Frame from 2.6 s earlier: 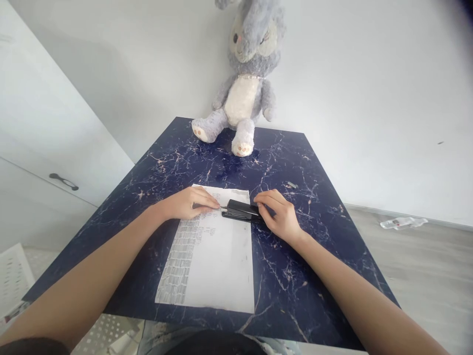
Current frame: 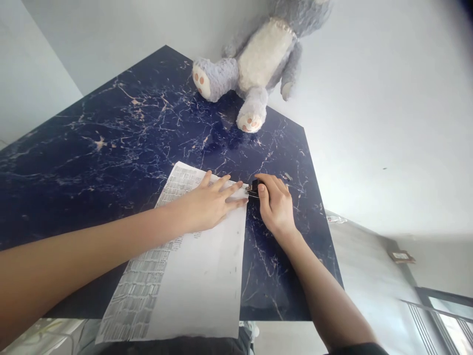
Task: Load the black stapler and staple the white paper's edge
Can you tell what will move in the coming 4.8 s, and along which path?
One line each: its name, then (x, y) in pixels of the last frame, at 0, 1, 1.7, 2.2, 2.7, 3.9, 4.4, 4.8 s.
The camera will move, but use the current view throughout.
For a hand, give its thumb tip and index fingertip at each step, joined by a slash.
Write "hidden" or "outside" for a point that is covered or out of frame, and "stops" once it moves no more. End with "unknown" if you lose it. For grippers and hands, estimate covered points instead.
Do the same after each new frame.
black stapler: (254, 189) (251, 190) (268, 183) (230, 208) (290, 212) (227, 183) (244, 191) (247, 189)
white paper with pencil drawing: (191, 254) (191, 254) (191, 254) (205, 247) (264, 236) (198, 223) (224, 231) (224, 231)
left hand: (227, 207)/(248, 201) (224, 208)/(245, 200) (226, 201)/(245, 192) (195, 149)/(205, 148) (202, 151)/(214, 155) (149, 117)/(164, 116) (227, 199)/(229, 178) (225, 195)/(230, 175)
right hand: (263, 185)/(254, 181) (254, 187)/(250, 180) (271, 187)/(275, 183) (239, 216)/(240, 209) (298, 187)/(291, 173) (222, 189)/(205, 171) (247, 200)/(247, 192) (272, 192)/(259, 174)

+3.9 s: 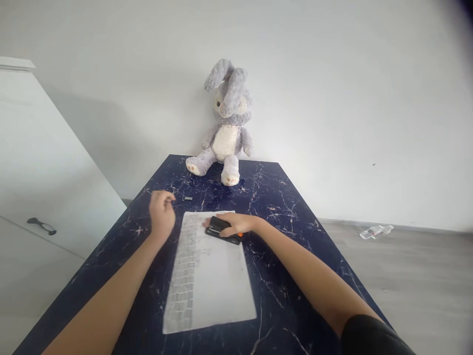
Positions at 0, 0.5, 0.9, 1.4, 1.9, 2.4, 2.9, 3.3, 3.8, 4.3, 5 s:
black stapler: (224, 231) (240, 232) (240, 231) (239, 230) (233, 226) (236, 233) stops
white paper with pencil drawing: (209, 269) (226, 268) stops
silver staple strip: hidden hidden hidden hidden (216, 218) (207, 217) (254, 206) (276, 201) (275, 204) (272, 207) (272, 207)
silver staple strip: (188, 198) (188, 198) (188, 198) (188, 198) (188, 198) (188, 198) (188, 198) hidden hidden hidden (212, 230)
left hand: (168, 206)/(176, 203) (228, 243)/(226, 226) (226, 241)/(226, 224) (226, 242)/(224, 219) (223, 220)/(224, 218) (210, 221)/(209, 217) (229, 255)/(228, 246) (191, 205)/(193, 197) (193, 206)/(197, 205) (211, 221)/(219, 212) (221, 235)/(225, 231)
right hand: (220, 236)/(206, 227) (242, 239)/(241, 233) (257, 227)/(242, 217) (253, 227)/(241, 217) (246, 239)/(232, 235) (239, 238)/(237, 225) (244, 249)/(234, 244) (278, 203)/(277, 205) (264, 209)/(261, 210) (239, 240)/(232, 224) (240, 241)/(232, 224)

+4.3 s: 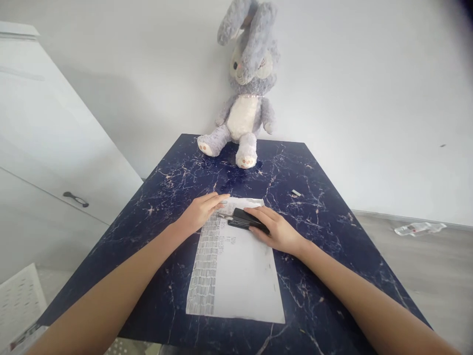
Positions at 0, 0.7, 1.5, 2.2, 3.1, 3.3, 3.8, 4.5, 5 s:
black stapler: (248, 221) (248, 220) (248, 220) (248, 220) (248, 220) (248, 220) (250, 229) (277, 195) (271, 200)
white paper with pencil drawing: (236, 258) (236, 258) (236, 258) (236, 258) (236, 258) (236, 258) (236, 258) (234, 256) (224, 279)
silver staple strip: hidden (222, 215) (221, 214) (213, 203) (221, 213) (220, 213) hidden hidden hidden
left hand: (222, 205)/(230, 196) (232, 221)/(236, 216) (231, 221)/(232, 217) (224, 202)/(228, 200) (231, 221)/(233, 216) (229, 221)/(231, 215) (233, 234)/(233, 221) (233, 218)/(236, 209) (236, 225)/(246, 215)
right hand: (253, 228)/(244, 210) (253, 228)/(245, 210) (253, 228)/(245, 209) (254, 229)/(245, 210) (254, 228)/(245, 210) (254, 228)/(245, 210) (257, 234)/(248, 218) (279, 199)/(276, 187) (274, 203)/(269, 191)

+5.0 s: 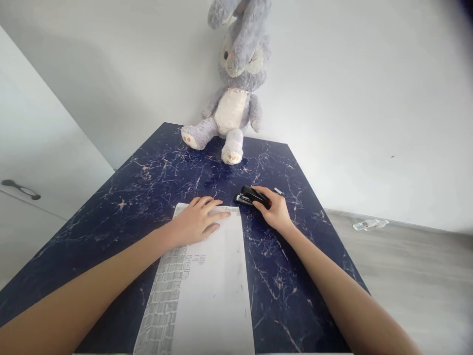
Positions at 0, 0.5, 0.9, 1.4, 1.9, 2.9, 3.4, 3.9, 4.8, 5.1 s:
black stapler: (253, 197) (254, 203) (253, 207) (241, 204) (240, 205) (251, 201) (243, 201) (235, 213) (232, 202) (235, 207)
white paper with pencil drawing: (202, 278) (202, 276) (202, 275) (202, 275) (202, 275) (202, 275) (214, 263) (219, 256) stops
silver staple strip: hidden hidden hidden hidden hidden hidden hidden hidden (212, 193) (202, 190)
left hand: (218, 222)/(228, 212) (213, 218)/(229, 216) (213, 222)/(234, 218) (218, 222)/(239, 219) (218, 222)/(238, 218) (217, 219)/(230, 217) (219, 229)/(224, 203) (216, 230)/(220, 195) (209, 195)/(207, 191) (205, 196)/(201, 188)
right hand: (256, 201)/(253, 189) (253, 206)/(249, 194) (253, 209)/(247, 199) (247, 201)/(242, 202) (244, 203)/(241, 202) (251, 203)/(251, 192) (242, 206)/(243, 195) (248, 210)/(236, 196) (242, 211)/(230, 203) (234, 216)/(236, 201)

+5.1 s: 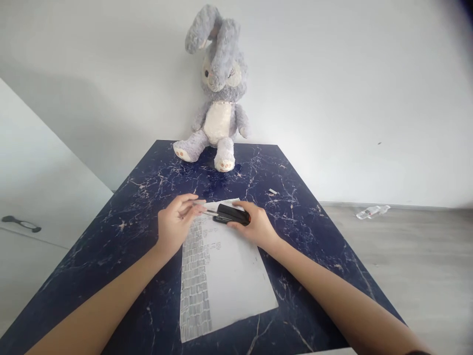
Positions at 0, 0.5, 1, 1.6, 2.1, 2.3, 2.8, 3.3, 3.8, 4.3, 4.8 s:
black stapler: (231, 214) (232, 215) (232, 215) (232, 215) (232, 215) (232, 215) (232, 217) (233, 217) (232, 217) (234, 219) (224, 230)
silver staple strip: (198, 202) (212, 234) (213, 228) (215, 221) (218, 225) (202, 208) (206, 215) (204, 215) (205, 214) (204, 221) hidden
left hand: (201, 207)/(197, 200) (220, 237)/(218, 232) (214, 226)/(214, 221) (220, 229)/(220, 218) (219, 226)/(221, 220) (209, 211)/(210, 208) (210, 215)/(211, 214) (210, 215)/(210, 215) (211, 216)/(211, 215) (208, 224)/(213, 221) (211, 230)/(210, 213)
right hand: (232, 223)/(232, 208) (229, 241)/(215, 237) (246, 220)/(234, 212) (238, 222)/(235, 219) (228, 230)/(226, 224) (233, 219)/(232, 206) (236, 218)/(233, 212) (236, 218)/(233, 212) (236, 218)/(233, 213) (236, 221)/(233, 214) (226, 234)/(222, 225)

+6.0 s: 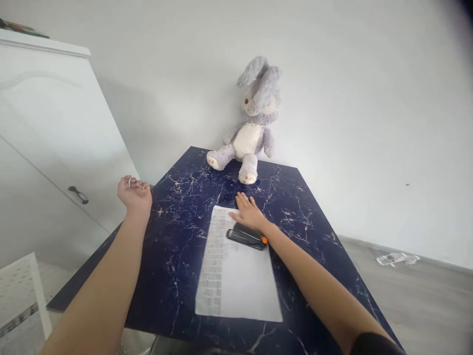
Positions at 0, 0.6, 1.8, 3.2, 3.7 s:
black stapler: (247, 237) (247, 237) (257, 235) (259, 221) (253, 224)
left hand: (128, 179)/(129, 180) (137, 176)/(138, 180) (232, 206)/(237, 210) (228, 203)/(227, 201) (252, 244)/(250, 249)
right hand: (230, 214)/(235, 198) (211, 204)/(199, 201) (277, 239)/(258, 228) (259, 226)/(259, 221) (258, 246)/(251, 240)

